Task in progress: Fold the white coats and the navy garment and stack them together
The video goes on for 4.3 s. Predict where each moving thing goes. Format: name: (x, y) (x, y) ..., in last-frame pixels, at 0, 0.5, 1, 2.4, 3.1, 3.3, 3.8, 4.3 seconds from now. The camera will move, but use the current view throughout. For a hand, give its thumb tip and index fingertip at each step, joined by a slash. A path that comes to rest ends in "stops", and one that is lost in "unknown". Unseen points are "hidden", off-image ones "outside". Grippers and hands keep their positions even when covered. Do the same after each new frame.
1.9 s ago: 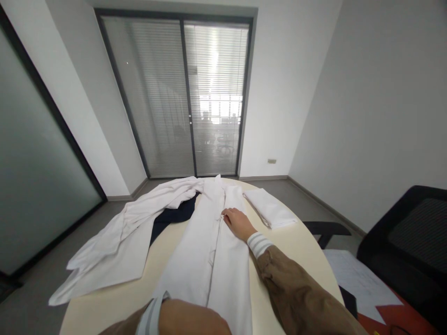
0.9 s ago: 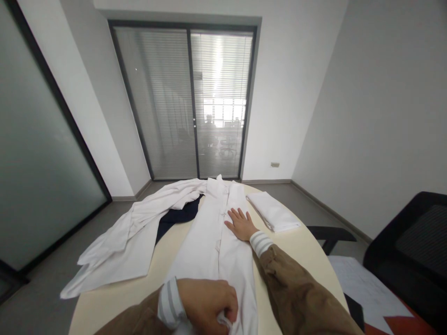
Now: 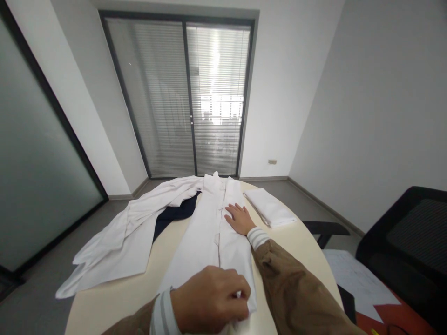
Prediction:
white coat: (215, 242) (216, 242) (215, 245) (212, 249) (215, 250) (215, 252) (222, 248) (221, 244)
left hand: (244, 310)/(238, 314) (223, 273)/(217, 286) outside outside (210, 280)/(215, 271) (203, 278)/(212, 247) (217, 295)/(230, 268) (225, 272)/(228, 276)
right hand: (226, 217)/(226, 209) (226, 225)/(222, 221) (226, 224)/(222, 221) (218, 231)/(213, 219) (217, 237)/(209, 225) (215, 240)/(209, 224) (229, 237)/(218, 233) (228, 233)/(221, 235)

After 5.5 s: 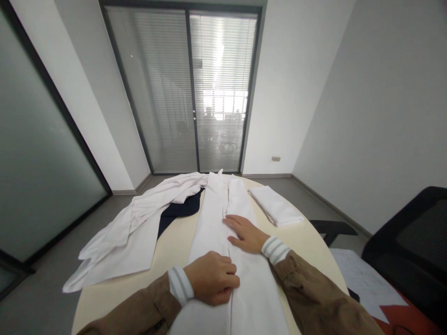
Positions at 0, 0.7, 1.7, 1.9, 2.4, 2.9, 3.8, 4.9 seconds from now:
left hand: (229, 291)/(229, 289) (234, 316)/(235, 300) (235, 334)/(235, 322) outside/(236, 329) outside (227, 288)/(232, 284) (221, 272)/(221, 246) (224, 277)/(223, 240)
right hand: (230, 239)/(223, 222) (233, 233)/(228, 234) (231, 234)/(228, 235) (231, 234)/(227, 235) (229, 246)/(223, 221) (231, 254)/(224, 227) (238, 282)/(233, 278) (252, 330)/(215, 258)

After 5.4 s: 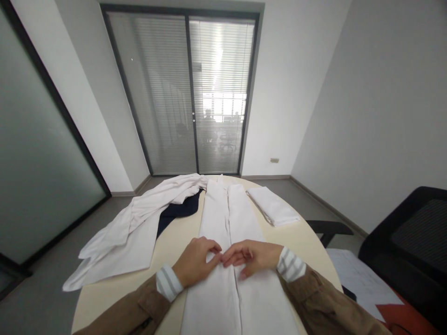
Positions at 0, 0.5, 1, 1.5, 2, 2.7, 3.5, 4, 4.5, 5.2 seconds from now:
white coat: (229, 246) (229, 247) (229, 238) (229, 233) (231, 232) (229, 240) (228, 241) (228, 242) (228, 242) (231, 245)
left hand: (220, 255)/(221, 252) (209, 213)/(209, 203) (211, 198)/(208, 190) (212, 193)/(212, 186) (213, 193)/(213, 183) (213, 201)/(211, 187) (215, 199)/(213, 188) (216, 199)/(216, 192) (215, 199)/(215, 193) (214, 224)/(218, 209)
right hand: (241, 281)/(223, 260) (243, 212)/(244, 202) (238, 199)/(239, 194) (239, 190)/(238, 187) (243, 193)/(241, 183) (239, 209)/(243, 190) (229, 228)/(223, 226) (227, 231)/(223, 219) (239, 203)/(244, 192) (249, 220)/(248, 218)

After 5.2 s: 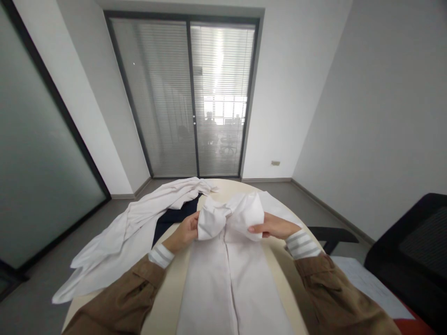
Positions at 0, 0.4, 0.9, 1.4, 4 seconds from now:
white coat: (229, 257) (232, 268) (231, 251) (234, 252) (231, 271)
left hand: (211, 233)/(215, 217) (206, 267)/(216, 242) (212, 224)/(216, 215) (211, 230)/(211, 221) (205, 216)/(202, 220)

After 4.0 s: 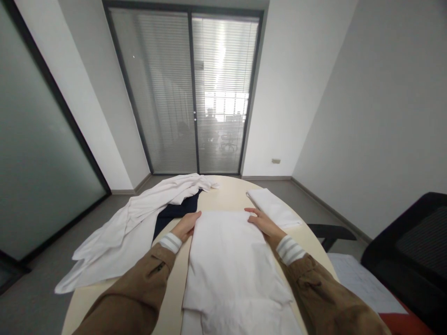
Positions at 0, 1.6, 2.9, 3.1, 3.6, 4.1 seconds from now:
white coat: (230, 265) (225, 263) (224, 260) (223, 261) (227, 262) (225, 258)
left hand: (206, 211)/(202, 216) (202, 212)/(201, 207) (199, 206)/(198, 205) (199, 208)/(195, 209) (200, 209)/(195, 213) (203, 208)/(202, 210)

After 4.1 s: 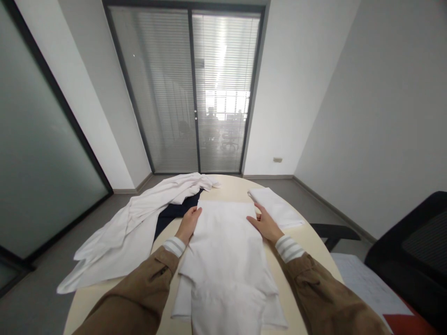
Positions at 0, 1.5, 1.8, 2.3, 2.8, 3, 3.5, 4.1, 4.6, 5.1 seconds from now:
white coat: (227, 259) (230, 238) (229, 238) (229, 246) (231, 247) (230, 249) (230, 229) (231, 239) (230, 236) (232, 229)
left hand: (205, 208)/(203, 210) (206, 217)/(205, 214) (201, 223)/(196, 212) (205, 239)/(205, 222) (209, 252)/(208, 228) (207, 259)/(209, 235) (206, 236)/(206, 224) (205, 243)/(210, 240) (205, 243)/(207, 236) (211, 246)/(209, 233)
right hand: (247, 216)/(253, 203) (252, 219)/(253, 209) (247, 226)/(253, 210) (251, 237)/(248, 216) (257, 252)/(243, 224) (259, 256)/(242, 229) (251, 241)/(245, 214) (255, 250)/(244, 226) (251, 246)/(243, 225) (253, 234)/(250, 207)

